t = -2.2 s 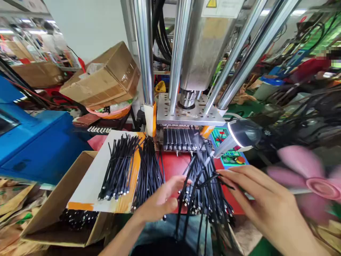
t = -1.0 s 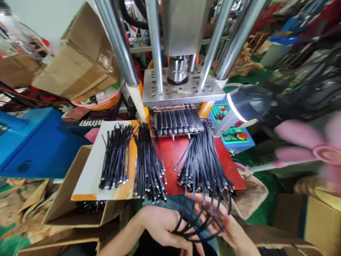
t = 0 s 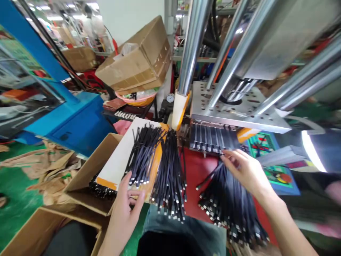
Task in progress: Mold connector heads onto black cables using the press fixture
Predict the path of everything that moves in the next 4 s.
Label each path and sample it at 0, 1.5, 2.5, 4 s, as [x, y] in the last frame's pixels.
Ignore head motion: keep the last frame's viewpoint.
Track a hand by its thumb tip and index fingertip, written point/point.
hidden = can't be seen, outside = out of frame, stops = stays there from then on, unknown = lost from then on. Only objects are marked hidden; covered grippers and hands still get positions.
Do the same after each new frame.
flat black cable: hidden [186, 209] [185, 170] hidden
left hand: [142, 189]/[132, 173] [198, 192]/[210, 213] [155, 208]/[161, 209] [223, 211]/[221, 226]

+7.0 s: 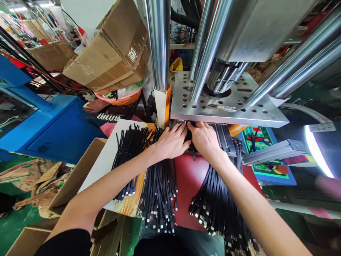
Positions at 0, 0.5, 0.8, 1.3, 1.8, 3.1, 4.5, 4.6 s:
pair of flat black cables: hidden hidden hidden hidden hidden hidden [192, 217] [200, 214]
left hand: [189, 141]/[188, 128] [186, 121]/[184, 121] [180, 140]/[184, 133] [181, 162]/[185, 147] [179, 161]/[185, 147] [158, 175]/[156, 178] [203, 248]/outside outside
right hand: [194, 130]/[188, 123] [195, 122]/[186, 119] [196, 147]/[188, 139] [193, 146]/[189, 143] [189, 151]/[188, 145] [200, 128]/[193, 120] outside [199, 249]/[192, 245]

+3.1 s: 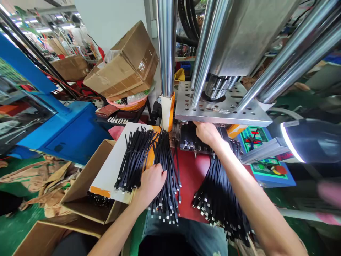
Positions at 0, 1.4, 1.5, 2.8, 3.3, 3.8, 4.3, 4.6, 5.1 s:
pair of flat black cables: hidden [193, 202] [200, 200] [190, 177] [200, 137] [200, 135] [202, 136] [200, 135] [198, 135]
left hand: [163, 171]/[161, 174] [203, 223]/[198, 242] [205, 234]/[202, 250] [203, 154]/[196, 163] [193, 135]/[196, 129] [198, 157]/[201, 146] [205, 157]/[201, 140] [200, 135]/[199, 127] [186, 153]/[183, 152]
right hand: [201, 129]/[195, 123] [194, 238]/[195, 241] [200, 224]/[195, 225] [184, 200]/[189, 216] [199, 129]/[206, 139] [197, 127]/[198, 131] [209, 141]/[200, 136] [205, 128]/[199, 125] [214, 160]/[216, 159]

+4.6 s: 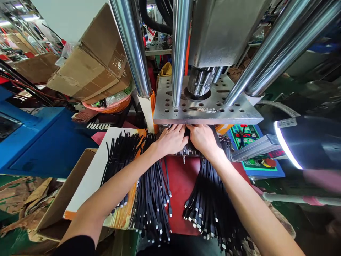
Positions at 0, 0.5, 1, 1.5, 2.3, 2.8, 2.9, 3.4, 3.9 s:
pair of flat black cables: hidden hidden hidden [200, 246] [195, 226] [191, 216] [190, 209] [204, 146] [199, 139]
left hand: [187, 138]/[185, 128] [172, 162]/[168, 160] [165, 194]/[158, 205] [211, 225]/[202, 240] [199, 206]/[204, 213] [210, 205]/[201, 214] [205, 187]/[199, 196] [192, 131]/[192, 132] [197, 162]/[198, 149]
right hand: [192, 129]/[186, 126] [203, 167]/[206, 163] [218, 198]/[221, 206] outside [205, 223]/[192, 214] [191, 209]/[195, 229] [185, 213]/[192, 234] [204, 141]/[216, 153] [196, 128]/[202, 135]

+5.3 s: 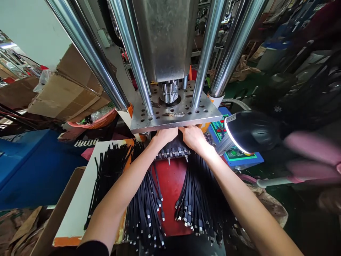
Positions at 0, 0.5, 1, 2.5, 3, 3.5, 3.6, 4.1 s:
pair of flat black cables: hidden hidden hidden [195, 220] [192, 220] [176, 192] [182, 186] [191, 139]
left hand: [175, 124]/[177, 126] [176, 130]/[179, 132] [141, 192]/[139, 200] [198, 211]/[200, 212] [200, 218]/[200, 223] [190, 163]/[182, 171] [187, 149]/[181, 155] [187, 149]/[191, 146]
right hand: [185, 132]/[178, 128] [199, 162]/[189, 155] [194, 191]/[199, 199] [191, 221]/[185, 230] [186, 225]/[188, 244] [170, 225]/[180, 244] [178, 224]/[192, 242] [185, 133]/[197, 139]

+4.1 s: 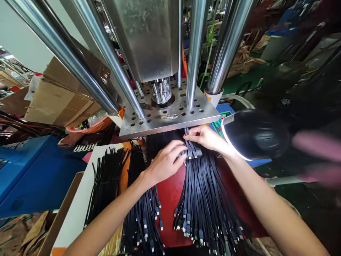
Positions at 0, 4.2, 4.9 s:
left hand: [184, 153]/[189, 149] outside unknown
right hand: [181, 136]/[195, 142] [240, 194]/[243, 188] [240, 192]/[239, 185]

